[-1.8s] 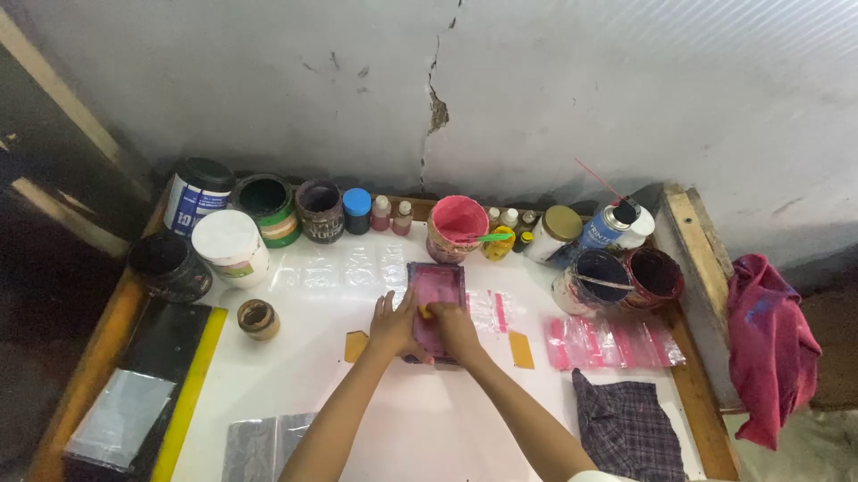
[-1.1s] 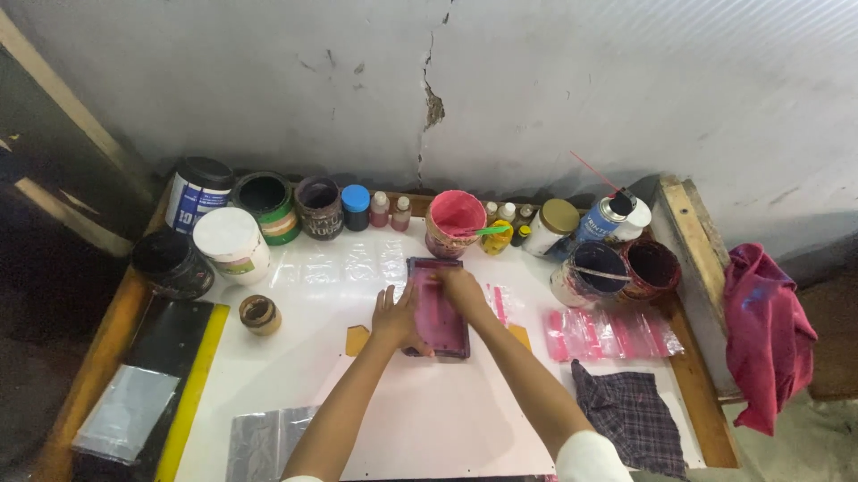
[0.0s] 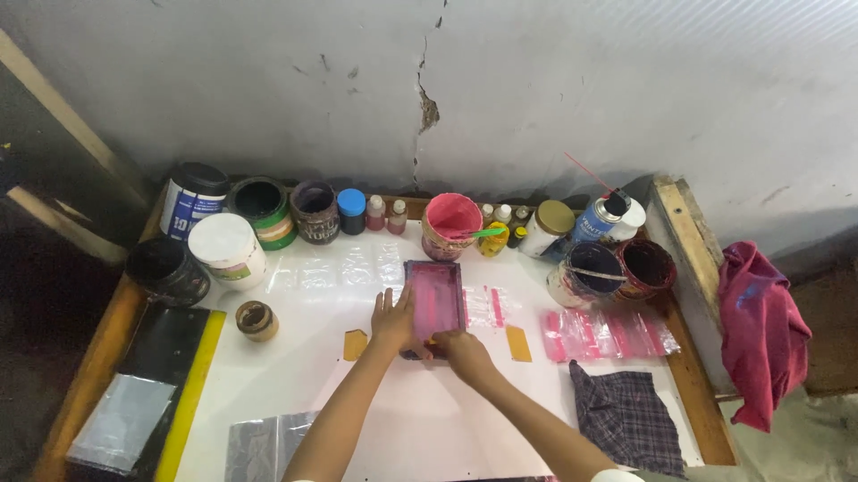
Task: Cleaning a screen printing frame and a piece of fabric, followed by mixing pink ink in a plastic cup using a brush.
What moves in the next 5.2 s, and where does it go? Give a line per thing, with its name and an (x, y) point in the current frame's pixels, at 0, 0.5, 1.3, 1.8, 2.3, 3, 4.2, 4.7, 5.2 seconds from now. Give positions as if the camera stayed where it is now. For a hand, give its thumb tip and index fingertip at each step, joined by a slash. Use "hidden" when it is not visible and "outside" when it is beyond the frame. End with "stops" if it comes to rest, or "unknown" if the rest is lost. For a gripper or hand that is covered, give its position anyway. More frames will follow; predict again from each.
small yellow squeegee: (430, 344) (435, 280) (434, 349) (437, 335) (439, 293) hidden (425, 297) (426, 309) (428, 328)
left hand: (424, 358)/(413, 293) (430, 363)/(412, 294) (420, 355)/(413, 294) (430, 362)/(412, 295) (426, 362)/(412, 293) (428, 362)/(410, 294) (428, 362)/(412, 294) (454, 361)/(411, 305) (448, 358)/(411, 311)
right hand: (437, 353)/(431, 344) (438, 283)/(427, 279) (442, 354)/(433, 348) (442, 338)/(437, 334) (435, 294)/(441, 300) (430, 287)/(436, 296) (434, 302)/(426, 297) (435, 322)/(429, 316) (441, 336)/(437, 339)

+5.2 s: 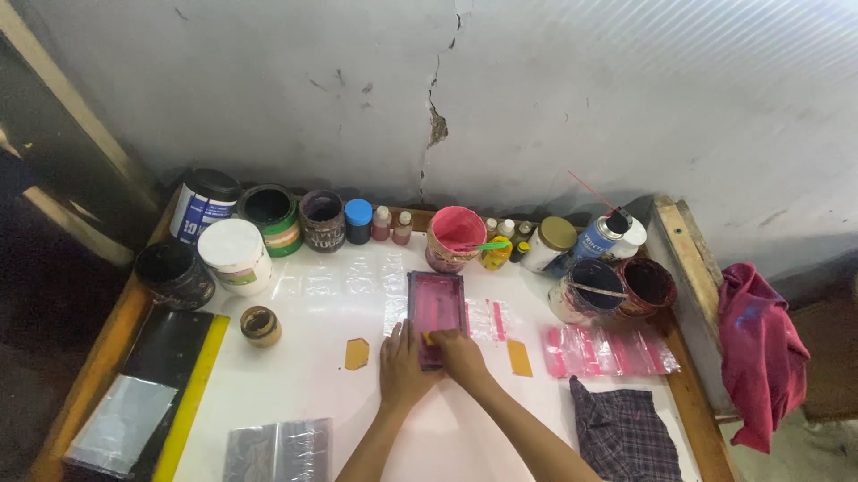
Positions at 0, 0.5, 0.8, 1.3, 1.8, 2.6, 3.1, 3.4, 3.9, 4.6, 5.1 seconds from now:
small yellow squeegee: (429, 339) (438, 295) (432, 310) (446, 312) (437, 308) (428, 301) (429, 336) (430, 354) (432, 360) (441, 361) (441, 361)
left hand: (448, 370)/(413, 321) (453, 371)/(413, 320) (453, 371)/(413, 321) (455, 370)/(411, 321) (452, 371)/(413, 320) (454, 370)/(412, 320) (451, 370)/(413, 320) (445, 368)/(412, 321) (444, 368)/(413, 320) (415, 343)/(403, 332) (417, 335)/(409, 344)
right hand: (442, 348)/(438, 350) (439, 295)/(425, 288) (438, 314)/(433, 319) (447, 318)/(444, 319) (440, 312)/(435, 312) (425, 299)/(422, 304) (438, 346)/(437, 348) (442, 364)/(440, 366) (445, 368)/(433, 370) (506, 345)/(515, 327) (501, 347)/(514, 331)

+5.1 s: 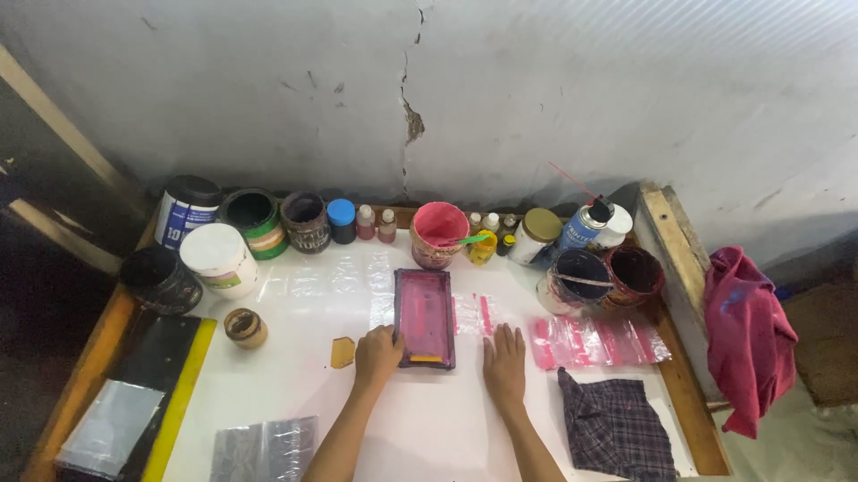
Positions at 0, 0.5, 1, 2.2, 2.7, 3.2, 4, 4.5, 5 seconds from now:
small screen printing frame with pink mesh: (424, 319) (422, 318) (414, 312) (373, 321) (383, 323) (415, 326) (422, 315) stops
small yellow squeegee: (425, 359) (420, 358) (408, 354) (370, 368) (380, 369) (410, 371) (425, 355) stops
clear plastic strip with pink printed bars: (476, 313) (476, 313) (476, 313) (450, 317) (455, 315) (479, 315) stops
left hand: (402, 332)/(394, 342) (397, 331)/(391, 331) (387, 328)/(380, 326) (345, 347)/(341, 351) (355, 345)/(353, 346) (387, 342)/(381, 350) (398, 330)/(393, 337) (402, 335)/(389, 320) (385, 344)/(384, 318)
right hand: (487, 342)/(500, 326) (488, 341)/(501, 325) (488, 342)/(501, 325) (503, 324)/(498, 321) (506, 323)/(500, 304) (530, 320)/(522, 306) (447, 360)/(454, 342) stops

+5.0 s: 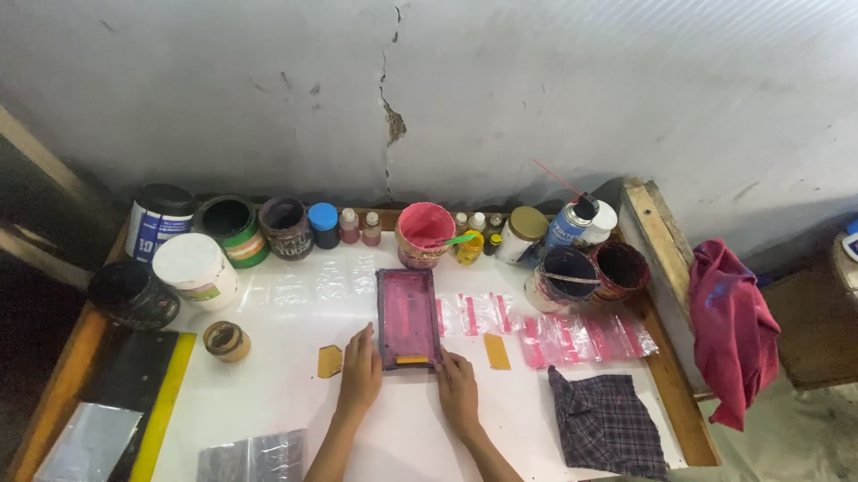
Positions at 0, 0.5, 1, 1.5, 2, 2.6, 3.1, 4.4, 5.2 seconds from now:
small yellow squeegee: (412, 360) (407, 359) (404, 358) (408, 331) (406, 317) (405, 305) (406, 327) (406, 348) (396, 331)
left hand: (374, 350)/(372, 324) (422, 372)/(380, 316) (415, 364)/(381, 314) (424, 367)/(385, 317) stops
right hand: (439, 367)/(442, 344) (407, 369)/(406, 351) (409, 359)/(409, 365) (414, 330)/(410, 328) (416, 322)/(412, 320) (411, 313)/(408, 307) (415, 339)/(409, 334) (419, 353)/(423, 356) (402, 340)/(400, 338)

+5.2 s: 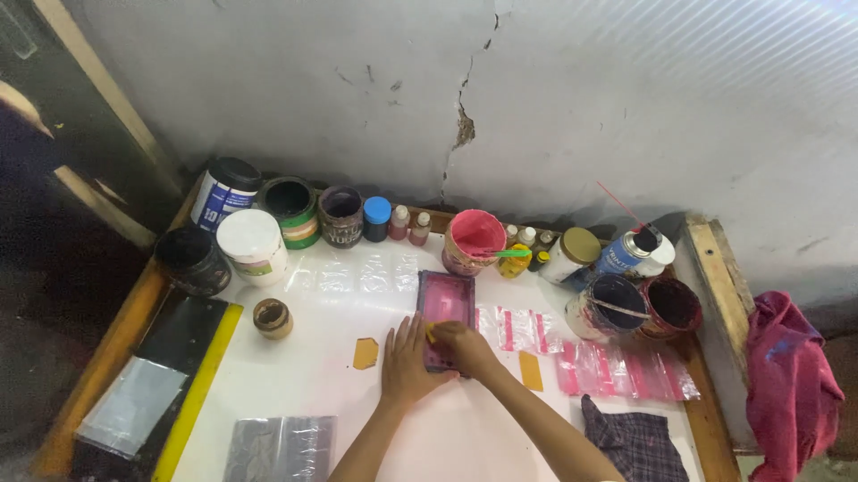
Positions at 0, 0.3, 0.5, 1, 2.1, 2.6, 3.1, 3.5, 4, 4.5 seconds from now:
small yellow squeegee: (433, 333) (441, 332) (444, 287) (445, 329) (451, 314) (438, 285) (434, 329) (444, 325) (444, 305) (440, 351)
right hand: (438, 343)/(437, 341) (439, 338)/(441, 338) (461, 294)/(437, 286) (451, 343)/(447, 339) (446, 308)/(453, 318) (434, 286)/(435, 292) (444, 338)/(435, 336) (433, 331)/(438, 331) (445, 307)/(439, 308) (452, 361)/(448, 362)

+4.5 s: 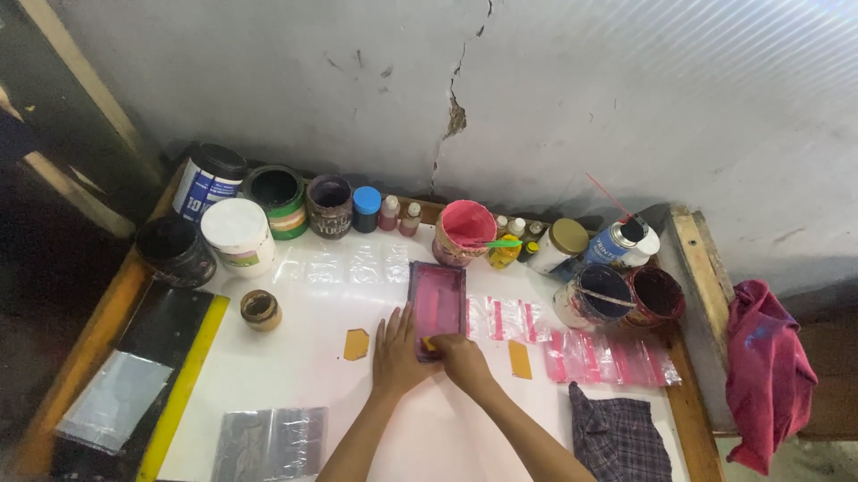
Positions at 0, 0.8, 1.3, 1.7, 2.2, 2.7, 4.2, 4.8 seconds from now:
small screen printing frame with pink mesh: (438, 311) (434, 314) (438, 310) (438, 313) (443, 317) (439, 314) (371, 326) (267, 332)
small yellow squeegee: (430, 343) (431, 296) (427, 348) (425, 355) (439, 355) (439, 355) (361, 383) (263, 400)
left hand: (446, 363)/(413, 307) (450, 366)/(413, 307) (439, 364)/(413, 306) (436, 364)/(413, 308) (422, 337)/(411, 322) (415, 322)/(409, 317) (336, 342)/(331, 328) (233, 365)/(220, 353)
right hand: (443, 352)/(438, 353) (434, 299)/(432, 309) (437, 357)/(438, 363) (437, 362)/(432, 369) (519, 347)/(542, 331) (515, 349)/(547, 334) (409, 364)/(406, 349) (296, 384)/(301, 349)

